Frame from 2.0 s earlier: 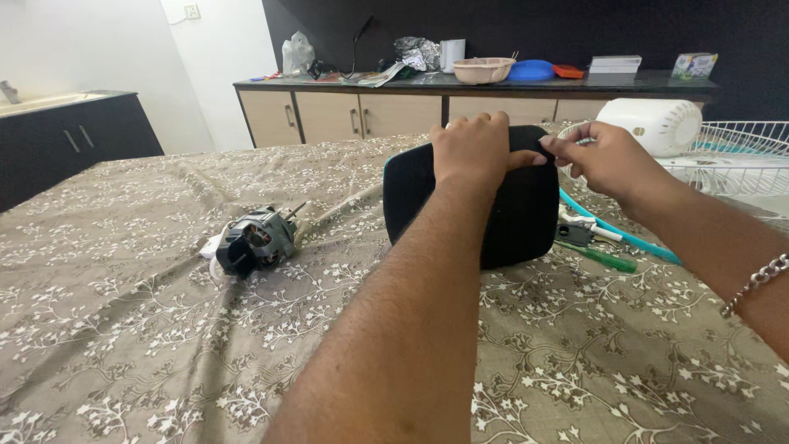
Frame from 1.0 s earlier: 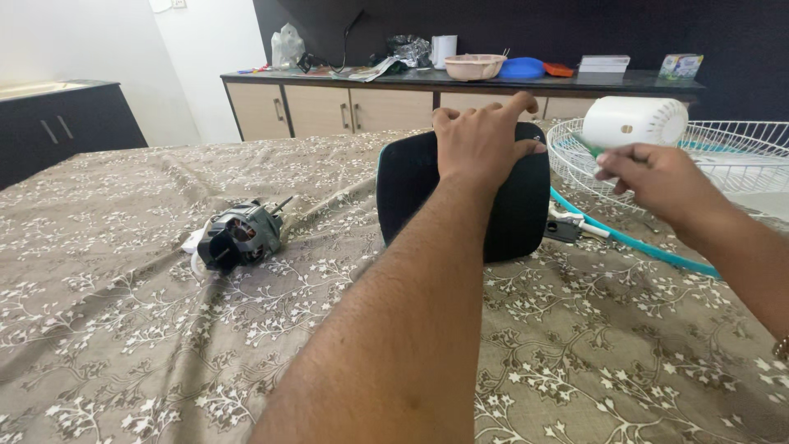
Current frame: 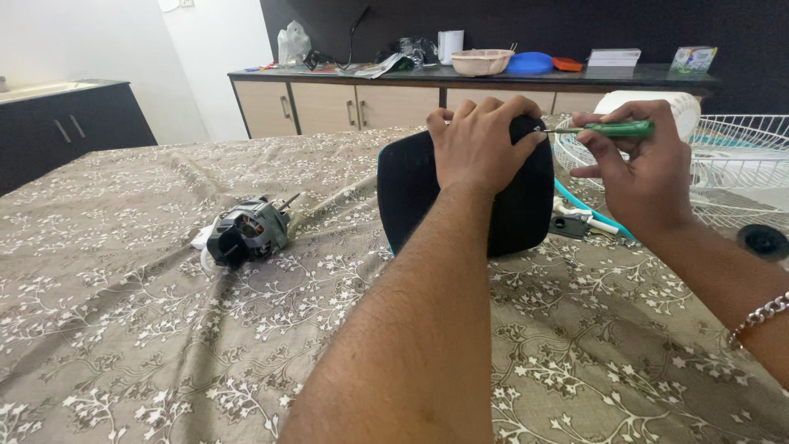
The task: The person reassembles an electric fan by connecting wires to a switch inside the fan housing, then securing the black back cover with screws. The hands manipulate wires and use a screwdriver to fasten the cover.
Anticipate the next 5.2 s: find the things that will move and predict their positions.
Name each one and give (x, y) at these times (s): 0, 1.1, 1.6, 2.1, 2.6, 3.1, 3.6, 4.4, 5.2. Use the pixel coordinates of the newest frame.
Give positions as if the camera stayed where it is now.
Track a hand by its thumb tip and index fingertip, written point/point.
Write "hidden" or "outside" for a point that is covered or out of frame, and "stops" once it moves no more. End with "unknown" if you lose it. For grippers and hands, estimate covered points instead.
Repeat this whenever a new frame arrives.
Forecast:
green screwdriver: (602, 130) (585, 112) (582, 121) (579, 123) (572, 123) (578, 120) (577, 117) (566, 123) (568, 136)
left hand: (543, 139)/(531, 117) (540, 139)/(531, 131) (540, 137)/(533, 131) (543, 136)/(537, 129) (539, 139)/(530, 132) (539, 139)/(529, 131) (544, 142)/(527, 126) (538, 140)/(529, 133) (538, 140)/(530, 115)
right hand: (586, 134)/(611, 112) (588, 125)/(596, 82) (593, 137)/(595, 89) (577, 133)/(577, 106) (570, 135)/(566, 102) (577, 131)/(581, 88) (578, 127)/(574, 102) (563, 134)/(556, 118) (568, 156)/(567, 125)

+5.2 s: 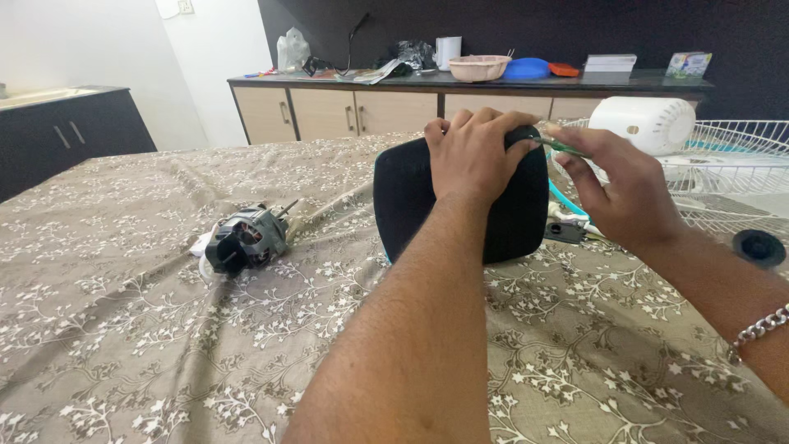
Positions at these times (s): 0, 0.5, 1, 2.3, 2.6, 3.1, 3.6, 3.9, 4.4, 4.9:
fan base with black cover: (461, 196) (461, 196) (461, 196) (462, 198) (461, 197) (459, 196) (459, 195) (461, 194) (446, 186) (437, 175)
green screwdriver: (565, 147) (582, 142) (582, 135) (574, 130) (647, 152) (600, 237) (574, 236) (575, 234) (573, 237) (548, 247)
small silver screw: hidden (531, 136) hidden hidden hidden (527, 136) (527, 136) (532, 141) (525, 155) (515, 143)
left hand: (536, 149)/(528, 124) (536, 147)/(523, 136) (534, 147)/(527, 140) (533, 149)/(529, 141) (533, 149)/(526, 138) (487, 138)/(476, 107) (419, 221)/(370, 228) (414, 211)/(378, 225) (364, 193)/(360, 222) (434, 207)/(377, 212)
right hand: (565, 165)/(565, 135) (569, 152)/(578, 135) (592, 141)/(587, 103) (572, 132)/(578, 116) (623, 102)/(606, 115) (570, 259)/(574, 259) (560, 263)/(559, 260) (562, 253)/(563, 255) (542, 226)/(536, 222) (513, 230)/(516, 218)

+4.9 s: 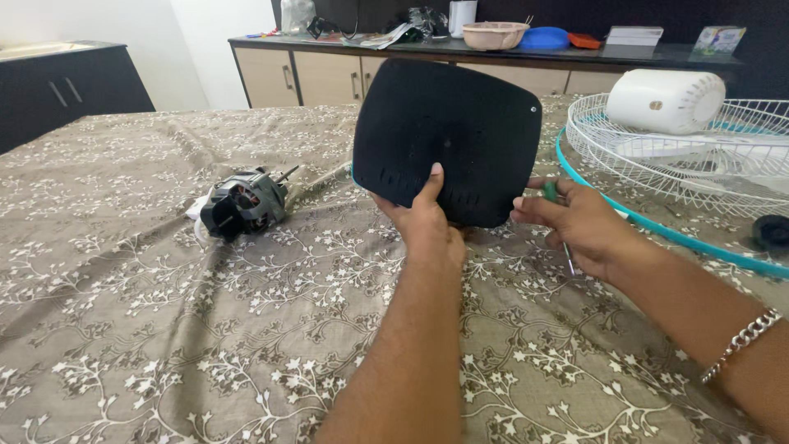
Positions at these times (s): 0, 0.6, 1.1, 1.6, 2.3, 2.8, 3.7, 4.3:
fan base with black cover: (446, 142) (431, 138) (417, 132) (416, 133) (422, 128) (429, 125) stops
green screwdriver: (558, 222) (552, 219) (554, 214) (535, 191) (538, 190) (541, 190) (530, 200) (530, 201)
small silver screw: (533, 109) (517, 97) (487, 68) (488, 74) (494, 73) (506, 75) stops
small silver screw: (512, 210) (506, 197) (506, 204) (492, 185) (495, 189) (498, 191) (495, 190) (490, 189)
left hand: (442, 174)/(381, 179) (439, 174)/(421, 172) (451, 175)/(435, 173) (455, 178)/(422, 176) (462, 181)/(430, 175) (463, 183)/(437, 176) (460, 175)/(446, 170) (462, 172)/(449, 171)
right hand: (523, 203)/(527, 190) (522, 204)/(526, 192) (517, 207)/(526, 191) (500, 191)/(512, 184) (505, 192)/(517, 191) (508, 190)/(520, 189) (496, 201)/(497, 188) (495, 201)/(497, 190)

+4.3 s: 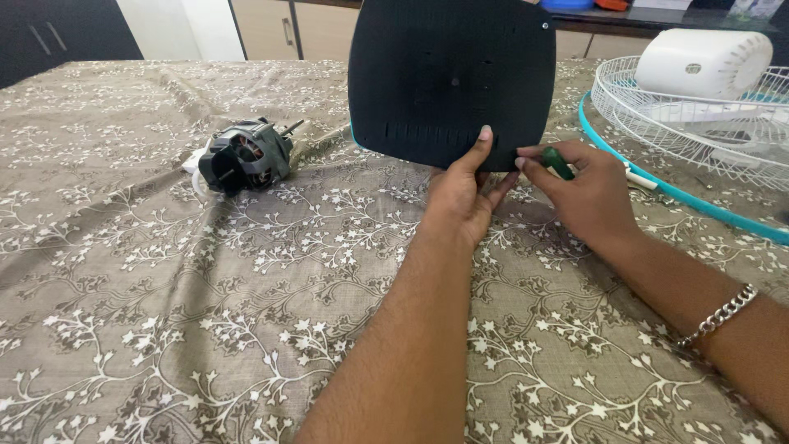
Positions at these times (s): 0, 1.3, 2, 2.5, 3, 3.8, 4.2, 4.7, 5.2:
fan base with black cover: (452, 79) (450, 79) (431, 80) stops
green screwdriver: (562, 169) (598, 150) (595, 130) (578, 138) (572, 138) (541, 223) (540, 220) (581, 148) (573, 131)
small silver screw: (545, 25) (544, 22) (520, 10) (524, 16) stops
left hand: (489, 133)/(471, 133) (494, 137)/(459, 133) (502, 146)/(440, 133) (503, 151)/(437, 131) (504, 154)/(432, 134) (503, 152)/(431, 140) (500, 151)/(427, 138) (501, 153)/(433, 136) (501, 152)/(434, 136)
right hand: (523, 168)/(525, 156) (587, 121)/(567, 133) (579, 134)/(591, 115) (562, 145)/(583, 124) (551, 145)/(586, 107) (518, 206)/(523, 188) (525, 217)/(523, 205) (566, 160)/(559, 129) (541, 171)/(578, 93)

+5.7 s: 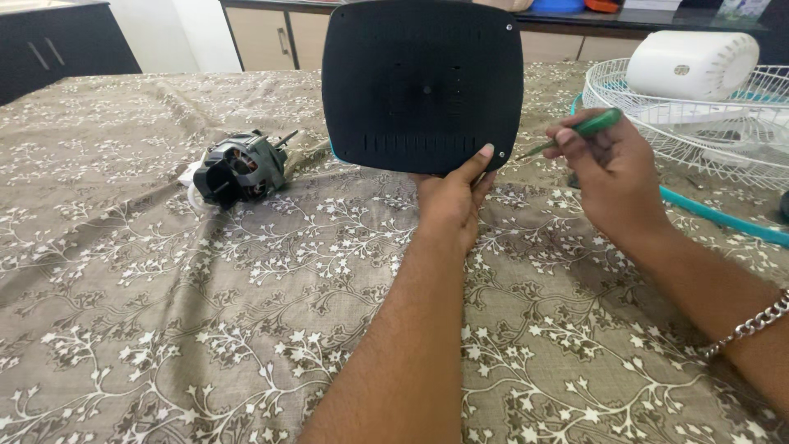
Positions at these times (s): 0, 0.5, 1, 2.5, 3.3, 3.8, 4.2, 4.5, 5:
fan base with black cover: (423, 86) (426, 86) (430, 85) (437, 83) stops
green screwdriver: (571, 133) (570, 142) (561, 143) (552, 139) (554, 140) (550, 142) (555, 137) (551, 145) (546, 149)
small silver screw: (508, 27) (513, 28) (516, 29) (525, 37) (529, 40) (528, 39) (531, 39) (523, 37) (530, 41)
left hand: (490, 156)/(430, 141) (493, 158)/(429, 143) (495, 158)/(431, 144) (495, 160)/(430, 147) (498, 160)/(442, 145) (496, 159)/(442, 141) (497, 160)/(442, 146) (493, 157)/(440, 144) (498, 158)/(449, 137)
right hand: (560, 137)/(560, 130) (560, 145)/(579, 130) (549, 148)/(572, 116) (556, 150)/(564, 106) (563, 150)/(568, 111) (550, 150)/(566, 98) (556, 148)/(568, 100) (541, 149)/(550, 126) (524, 156)/(537, 140)

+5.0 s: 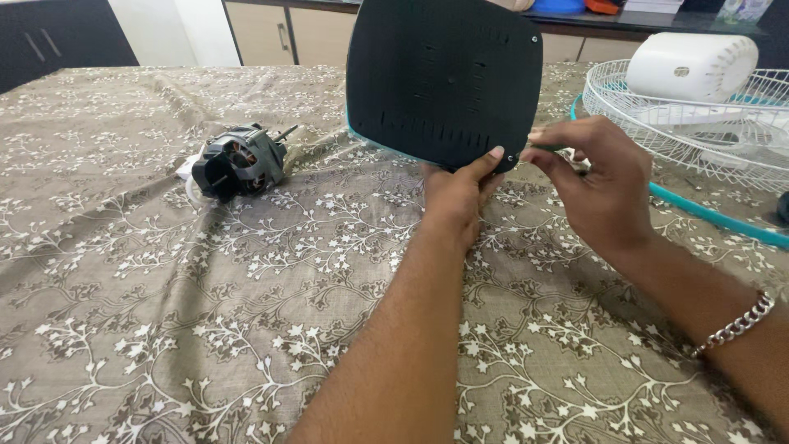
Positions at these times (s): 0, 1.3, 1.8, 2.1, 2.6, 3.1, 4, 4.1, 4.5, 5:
fan base with black cover: (444, 80) (439, 81) (436, 80) (451, 77) (456, 92) (468, 96) (480, 116) (482, 116) (482, 111) (473, 71)
green screwdriver: (550, 147) (556, 145) (558, 146) (592, 134) (629, 143) (605, 184) (580, 186) (572, 186) (550, 177) (511, 159)
small silver screw: (535, 38) (527, 37) (523, 30) (541, 38) (539, 75) (551, 62) (564, 59) (567, 59) (561, 38) (563, 39)
small silver screw: (510, 158) (508, 156) (507, 154) (517, 158) (504, 175) (522, 171) hidden hidden hidden hidden
left hand: (500, 155)/(452, 135) (494, 157)/(441, 143) (496, 156)/(444, 141) (456, 125)/(449, 142) (446, 138)/(404, 152) (462, 151)/(398, 152) (430, 118)/(384, 132) (434, 120)/(386, 128) (437, 133)/(394, 118) (446, 122)/(425, 135)
right hand: (528, 154)/(541, 137) (543, 155)/(559, 128) (541, 155)/(565, 119) (572, 126)/(577, 121) (596, 142)/(618, 155) (582, 211)/(596, 199) (557, 199)/(562, 191) (552, 201)/(553, 191) (523, 191)/(525, 185) (493, 164)/(485, 165)

